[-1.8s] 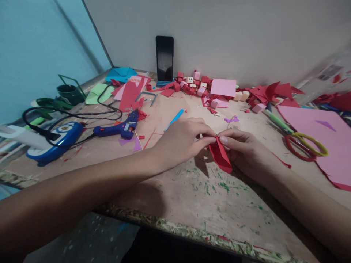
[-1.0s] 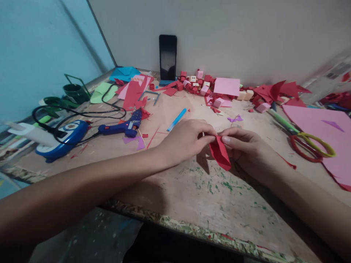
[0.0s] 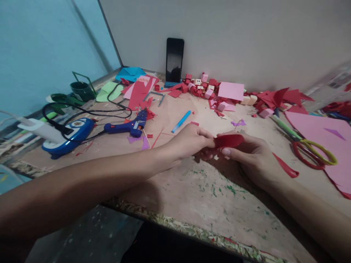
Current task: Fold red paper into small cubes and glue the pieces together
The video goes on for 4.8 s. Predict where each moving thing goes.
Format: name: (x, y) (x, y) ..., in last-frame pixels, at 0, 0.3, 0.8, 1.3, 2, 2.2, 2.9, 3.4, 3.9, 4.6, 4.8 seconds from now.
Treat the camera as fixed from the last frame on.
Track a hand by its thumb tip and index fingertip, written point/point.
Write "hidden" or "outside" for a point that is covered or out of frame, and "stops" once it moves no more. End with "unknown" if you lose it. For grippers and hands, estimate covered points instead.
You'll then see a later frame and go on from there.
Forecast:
red paper folded into a small box: (228, 141) (230, 131) (223, 131) (224, 133) (228, 137) (228, 139) (223, 143) (220, 141) stops
left hand: (219, 148)/(218, 154) (225, 136)/(223, 138) (217, 135)/(215, 139) (225, 138)/(221, 140) (227, 142)/(227, 146) (227, 144)/(228, 148) (217, 146)/(229, 132) (219, 142)/(226, 132) (215, 142)/(230, 135) (217, 141)/(230, 140) (215, 141)/(229, 135)
right hand: (218, 149)/(218, 142) (227, 141)/(222, 139) (227, 139)/(231, 136) (229, 138)/(230, 135) (227, 139)/(230, 140) (226, 139)/(234, 136) (223, 143)/(226, 136) (228, 137)/(230, 134) (224, 142)/(224, 141) stops

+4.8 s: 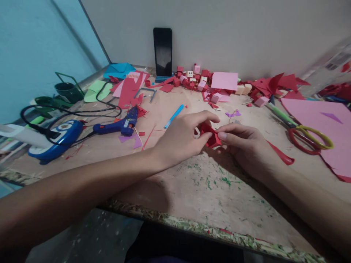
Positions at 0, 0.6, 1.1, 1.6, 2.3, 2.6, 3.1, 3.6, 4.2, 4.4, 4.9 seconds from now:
red paper folded into a small box: (211, 135) (209, 141) (217, 136) (222, 132) (214, 136) (214, 139) (210, 142) (209, 142) (217, 135) (217, 136) (216, 139)
left hand: (206, 134)/(220, 127) (203, 139)/(227, 109) (213, 139)/(219, 114) (218, 137)/(219, 140) (211, 136)/(214, 126) (210, 136)/(213, 140) (207, 139)/(212, 143) (208, 140)/(213, 141) (212, 133)/(214, 134) (214, 136)/(215, 137) (213, 138)/(215, 138)
right hand: (214, 134)/(216, 135) (212, 142)/(210, 143) (217, 139)/(214, 141) (218, 134)/(219, 135) (216, 132)/(215, 134) (215, 137)/(215, 133) (215, 142)/(210, 143) (213, 148)/(206, 147) (214, 134)/(215, 136) (213, 136)/(214, 138) (216, 137)/(215, 142)

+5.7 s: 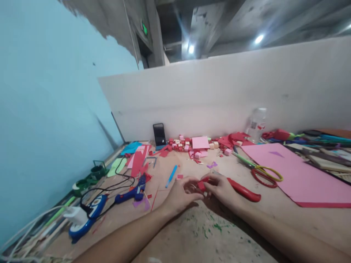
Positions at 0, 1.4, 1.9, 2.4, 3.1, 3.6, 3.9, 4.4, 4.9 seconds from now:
left hand: (205, 200)/(202, 185) (202, 199)/(200, 189) (199, 196)/(197, 189) (199, 195)/(197, 189) (198, 193)/(198, 188) (199, 194)/(199, 185) (197, 191)/(196, 184) (198, 192)/(196, 183) (194, 187)/(197, 186)

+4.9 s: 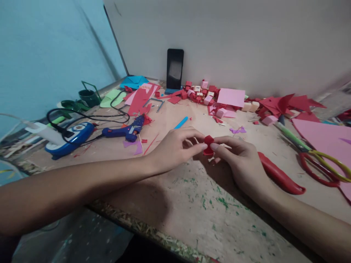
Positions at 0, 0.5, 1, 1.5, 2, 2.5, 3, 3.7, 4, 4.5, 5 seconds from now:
red paper folded into a small box: (208, 145) (205, 152) (207, 149) (209, 149) (207, 152) (204, 153) (204, 155) (204, 154) (208, 145) (211, 147) (212, 147)
left hand: (206, 148)/(210, 147) (203, 148)/(205, 149) (203, 148)/(203, 148) (202, 147)/(207, 149) (202, 151)/(205, 153) (196, 150)/(203, 154) (198, 151)/(200, 158) (198, 151)/(205, 154) (201, 146)/(203, 143) (206, 157)/(212, 154) (207, 156)/(211, 158)
right hand: (208, 145)/(208, 147) (207, 146)/(204, 144) (208, 145)/(208, 149) (211, 143)/(209, 146) (207, 146)/(206, 152) (204, 150)/(204, 151) (201, 154)/(198, 149) (203, 154)/(198, 145) (208, 147)/(207, 137) (212, 151)/(209, 140) (210, 152)/(208, 142)

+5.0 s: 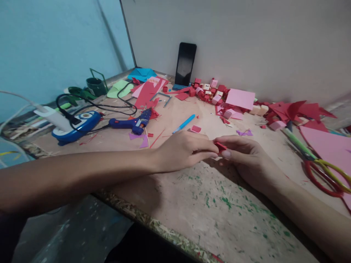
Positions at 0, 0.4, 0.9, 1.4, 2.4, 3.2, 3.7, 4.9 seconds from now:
red paper folded into a small box: (220, 147) (216, 146) (215, 145) (214, 145) (215, 146) (216, 140) (200, 118) (196, 127)
left hand: (214, 155)/(218, 157) (213, 154)/(214, 155) (217, 156)/(214, 143) (210, 150)/(213, 144) (209, 149)/(213, 146) (208, 144)/(213, 138) (197, 124)/(199, 121) (161, 47)/(162, 46)
right hand: (219, 152)/(217, 142) (216, 153)/(216, 141) (216, 153)/(217, 140) (218, 149)/(216, 140) (217, 146)/(217, 143) (231, 136)/(226, 138) (227, 138)/(221, 140) unknown

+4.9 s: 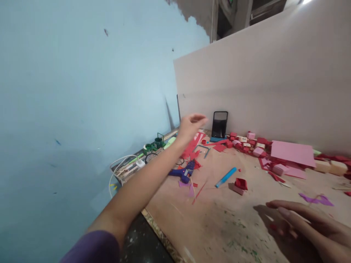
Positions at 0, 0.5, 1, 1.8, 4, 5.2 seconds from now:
long red paper strip: (191, 148) (191, 148) (192, 140) (252, 210) (264, 235) outside
left hand: (205, 122)/(206, 120) (192, 138)/(189, 136) (194, 136)/(191, 134) (248, 214)/(246, 209) (237, 224)/(250, 223) outside/(268, 232)

